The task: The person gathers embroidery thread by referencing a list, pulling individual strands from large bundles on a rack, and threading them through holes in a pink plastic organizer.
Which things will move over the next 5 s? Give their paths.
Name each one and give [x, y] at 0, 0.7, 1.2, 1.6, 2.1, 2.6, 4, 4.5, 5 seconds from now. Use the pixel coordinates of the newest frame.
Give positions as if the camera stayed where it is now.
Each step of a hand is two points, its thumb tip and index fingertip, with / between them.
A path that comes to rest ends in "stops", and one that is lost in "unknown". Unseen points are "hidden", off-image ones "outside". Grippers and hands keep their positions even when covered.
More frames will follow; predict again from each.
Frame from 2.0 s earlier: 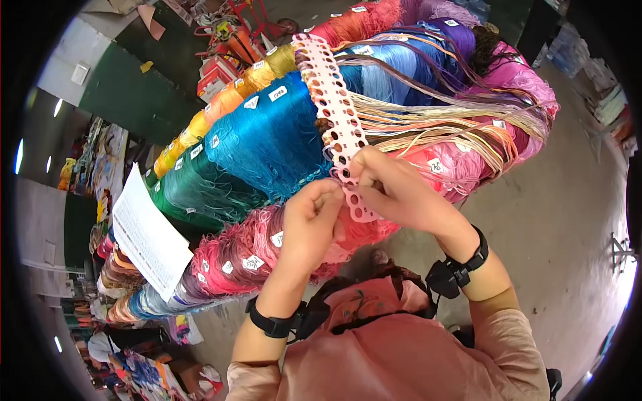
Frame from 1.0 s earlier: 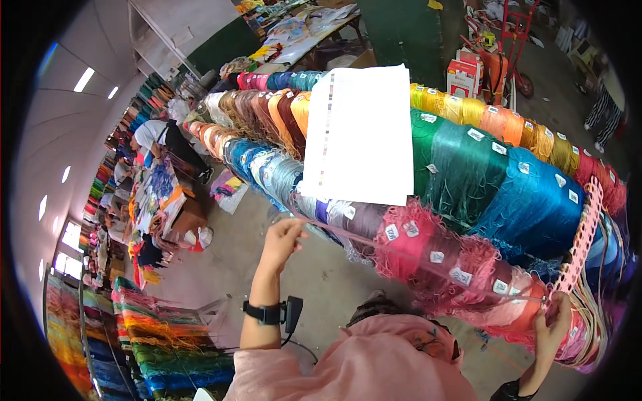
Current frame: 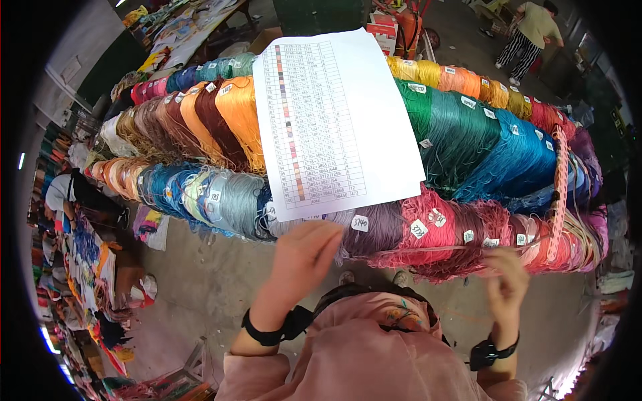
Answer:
pink thread strand: hidden hidden hidden hidden [388, 251] [388, 257] [515, 172] [541, 167] [544, 243]
left hand: [337, 237]/[339, 227] [415, 275]/[427, 258] [405, 264]/[404, 258] [394, 256]/[392, 249] [385, 261]/[382, 257] [384, 271]/[385, 263] [451, 210]/[450, 211] [510, 194]/[503, 198] [537, 236]/[534, 242]
right hand: [486, 275]/[486, 263] [449, 288]/[450, 266] [457, 289]/[453, 280] [453, 285]/[449, 278] [445, 285]/[441, 279] [422, 263]/[410, 238] unknown

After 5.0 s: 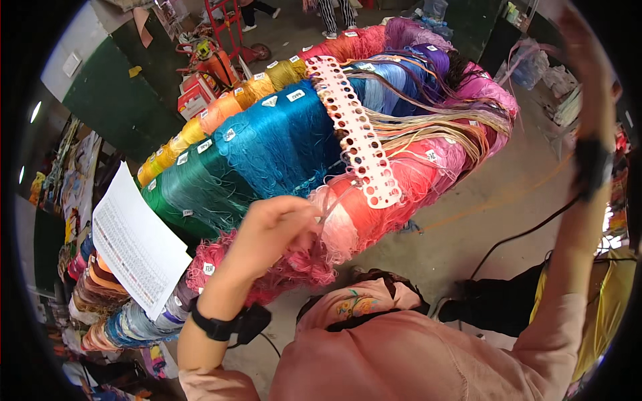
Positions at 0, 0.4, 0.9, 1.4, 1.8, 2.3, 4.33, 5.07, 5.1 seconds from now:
pink plastic thread organizer: [352, 125] [340, 126] [341, 124] [342, 123] [340, 120] [339, 112] [349, 129] [343, 123] [343, 125]
pink thread strand: [329, 206] [349, 191] [352, 191] [353, 189] [363, 200] [331, 249] hidden hidden hidden
left hand: [302, 212]/[313, 217] [352, 213]/[360, 212] [358, 204]/[365, 201] [341, 197]/[351, 191] [359, 217]/[358, 221] [246, 350]/[246, 348] [350, 272]/[356, 265] [357, 199]/[357, 190] [355, 198]/[356, 189]

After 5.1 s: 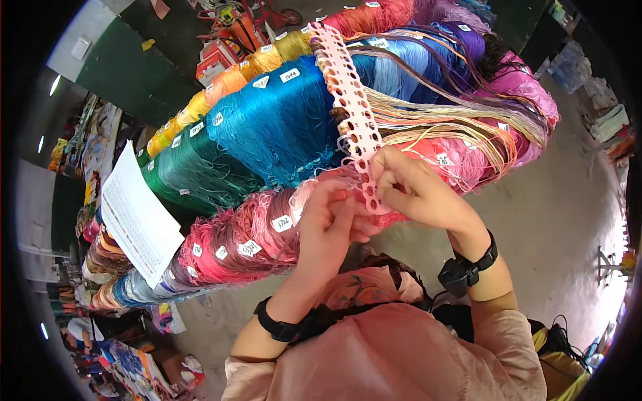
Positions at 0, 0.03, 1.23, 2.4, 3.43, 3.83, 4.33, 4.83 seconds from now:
pink plastic thread organizer: [351, 108] [352, 110] [373, 89] [408, 76] [290, 85] [259, 92] [262, 127] [145, 203]
light pink thread strand: [353, 184] [353, 185] [301, 207] hidden hidden hidden hidden hidden
left hand: [354, 200]/[358, 188] [352, 200]/[356, 187] [284, 217]/[292, 233] [159, 276]/[151, 267] [148, 316]/[146, 313] [118, 308]/[119, 307] [118, 307]/[118, 306] [124, 303]/[123, 301]
right hand: [387, 194]/[383, 181] [388, 194]/[383, 180] [391, 195]/[390, 169] [406, 196]/[406, 169] unknown

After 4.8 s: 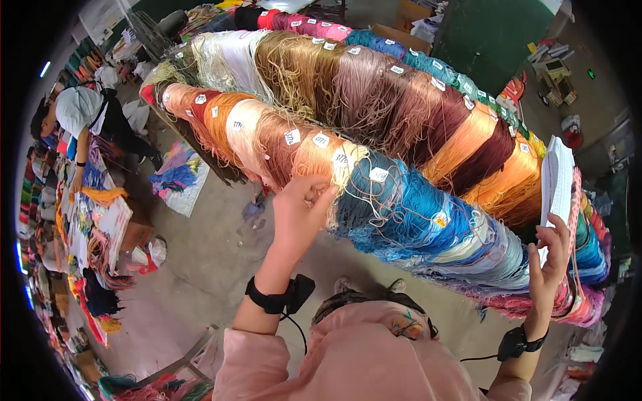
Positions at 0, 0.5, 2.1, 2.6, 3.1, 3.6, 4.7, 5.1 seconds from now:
cream thread strand: [337, 182] [348, 198] [619, 281] [538, 265] [533, 265] [500, 281] [448, 252] [439, 256]
left hand: [330, 191]/[326, 184] [356, 227]/[357, 225] [531, 303]/[536, 300] [542, 289]/[540, 286] [546, 279]/[545, 281] [549, 276]/[547, 279] [504, 214]/[499, 236] [341, 146]/[337, 154]
right hand: [536, 246]/[542, 229] [435, 274]/[421, 254] unknown

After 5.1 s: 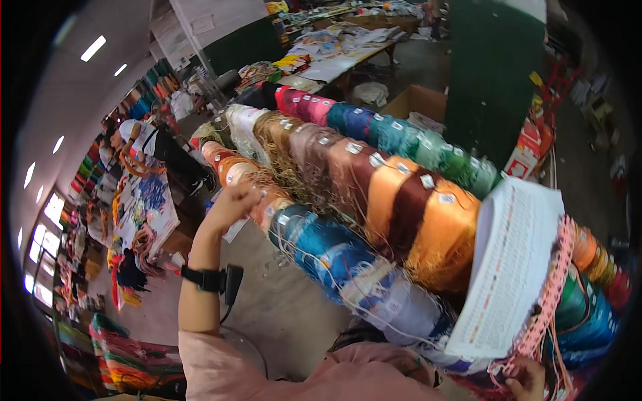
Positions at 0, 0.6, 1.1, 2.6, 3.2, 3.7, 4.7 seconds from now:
pink plastic thread organizer: [550, 296] [545, 274] [513, 249] [544, 304] [548, 299] [547, 300] [561, 302]
white thread strand: hidden hidden [250, 128] [547, 368] [533, 368] [488, 370] [481, 372]
left hand: [260, 197]/[261, 202] [253, 128]/[251, 135] [245, 112]/[248, 114] [475, 382]/[484, 374] [495, 362]/[495, 364] [499, 375]/[504, 374] [396, 368]/[410, 357]
right hand: [512, 380]/[518, 361] [521, 364]/[523, 348] [473, 325]/[478, 314] [511, 371]/[517, 366] [507, 370]/[514, 361] [508, 374]/[515, 365] [536, 363]/[559, 352]

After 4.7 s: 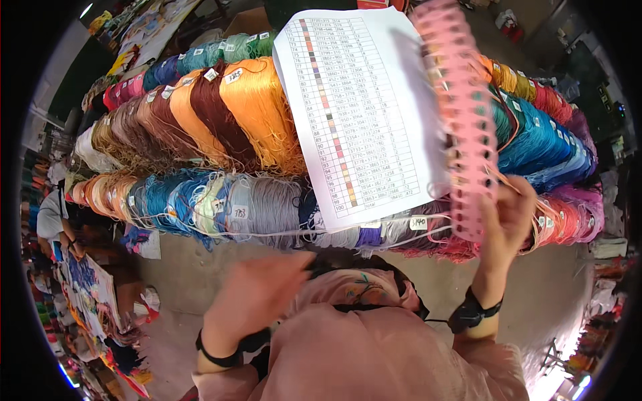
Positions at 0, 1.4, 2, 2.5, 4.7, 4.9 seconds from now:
pink plastic thread organizer: [464, 115] [564, 168] [327, 116] [146, 124] [103, 158] [103, 158]
printed paper color list: [359, 115] [359, 115] [161, 140] [129, 142] [95, 158] [95, 158]
left hand: [291, 283]/[297, 263] [308, 140]/[300, 124] [152, 164]/[163, 152] [124, 158]/[130, 151] [80, 177]/[88, 174] [114, 109]/[123, 104]
right hand: [480, 200]/[505, 178] [557, 214]/[556, 191] [389, 226]/[408, 133] [152, 149]/[157, 124] unknown

